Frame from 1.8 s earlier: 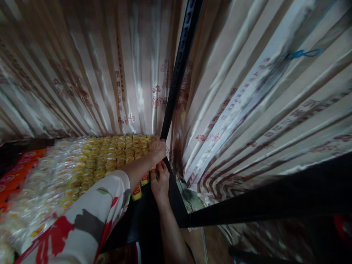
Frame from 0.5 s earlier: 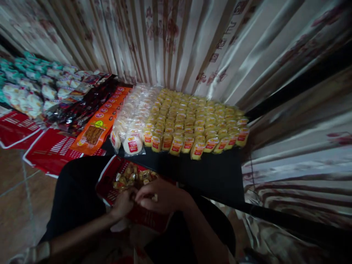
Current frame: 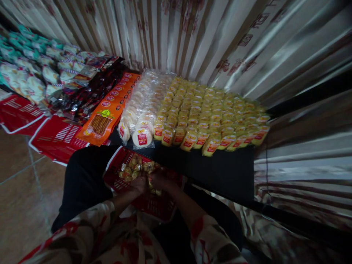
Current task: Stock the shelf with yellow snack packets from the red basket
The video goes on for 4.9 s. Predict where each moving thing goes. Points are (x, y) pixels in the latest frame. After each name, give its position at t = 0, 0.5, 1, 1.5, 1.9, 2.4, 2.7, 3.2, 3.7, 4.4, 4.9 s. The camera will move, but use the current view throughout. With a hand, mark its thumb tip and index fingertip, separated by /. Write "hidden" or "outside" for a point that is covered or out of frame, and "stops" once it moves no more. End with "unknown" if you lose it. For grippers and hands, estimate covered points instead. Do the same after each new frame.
yellow snack packet: hidden (146, 175) (137, 188) (152, 178) (207, 171) (278, 154) (283, 138) (291, 130) (273, 139) hidden hidden
left hand: (148, 182)/(146, 178) (147, 176)/(146, 172) (139, 183)/(140, 174) (150, 185)/(143, 171) (215, 172)/(191, 149) (284, 144)/(271, 134) (283, 127)/(279, 118) (293, 128)/(301, 122) (281, 129)/(280, 129) (277, 129)/(274, 129) (285, 131)/(280, 131)
right hand: (152, 183)/(149, 182) (150, 178)/(145, 173) (141, 182)/(142, 178) (162, 178)/(154, 164) (253, 151)/(254, 141) (260, 143)/(263, 139) unknown

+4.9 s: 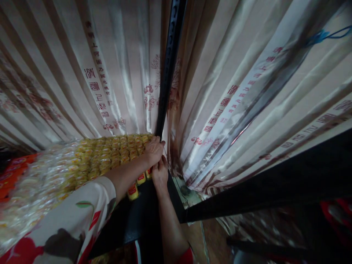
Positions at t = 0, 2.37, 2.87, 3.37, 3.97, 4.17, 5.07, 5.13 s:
yellow snack packet: hidden hidden hidden outside (136, 202) (153, 171) (161, 155) (162, 156)
right hand: (156, 160)/(156, 155) outside outside outside (141, 227)/(142, 206) (152, 200)/(155, 181) (157, 177)/(155, 164) (157, 177)/(154, 164)

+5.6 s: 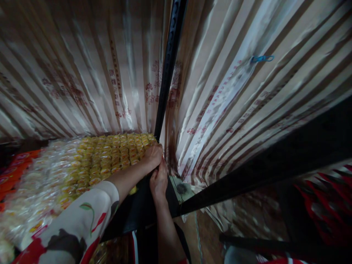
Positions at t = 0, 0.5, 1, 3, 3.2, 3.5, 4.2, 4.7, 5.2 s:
yellow snack packet: hidden hidden hidden hidden hidden outside outside (108, 262) (146, 185)
right hand: (158, 171)/(161, 158) (157, 171)/(157, 160) (157, 171)/(157, 160) (109, 254)/(105, 256) (104, 253)/(104, 246) outside outside/(103, 246) outside/(110, 238) (148, 209)/(149, 191)

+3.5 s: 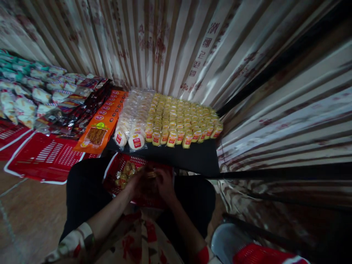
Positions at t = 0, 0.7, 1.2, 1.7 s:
yellow snack packet: (150, 175) (167, 172) (183, 173) (209, 148)
left hand: (145, 173)/(147, 171) (161, 175)/(156, 168) (182, 178)/(181, 170) (208, 149)/(207, 148)
right hand: (159, 177)/(154, 172) (172, 177)/(176, 165) (189, 173)/(186, 163) (210, 163)/(213, 153)

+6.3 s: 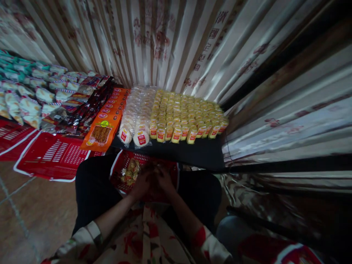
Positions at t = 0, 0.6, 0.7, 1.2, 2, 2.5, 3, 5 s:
yellow snack packet: hidden (166, 171) (170, 169) (191, 163) (216, 140) (233, 133) hidden hidden
left hand: (151, 178)/(154, 172) (158, 178)/(158, 167) (162, 175)/(161, 166) (185, 163)/(187, 154) (215, 138)/(218, 134) (231, 131)/(235, 130) (234, 131)/(233, 132) unknown
right hand: (156, 172)/(154, 167) (173, 171)/(171, 164) (176, 171)/(174, 164) (198, 167)/(199, 162) (216, 154)/(219, 146) (224, 148)/(233, 139) (219, 146)/(224, 138) (156, 180)/(153, 178)

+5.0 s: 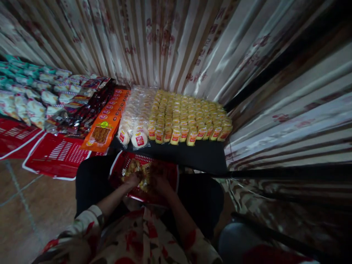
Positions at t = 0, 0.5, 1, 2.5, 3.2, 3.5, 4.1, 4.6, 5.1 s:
yellow snack packet: hidden hidden hidden (189, 167) (212, 149) (216, 141) (222, 138) (232, 139) (229, 138)
right hand: (154, 182)/(151, 180) (156, 190)/(153, 185) unknown

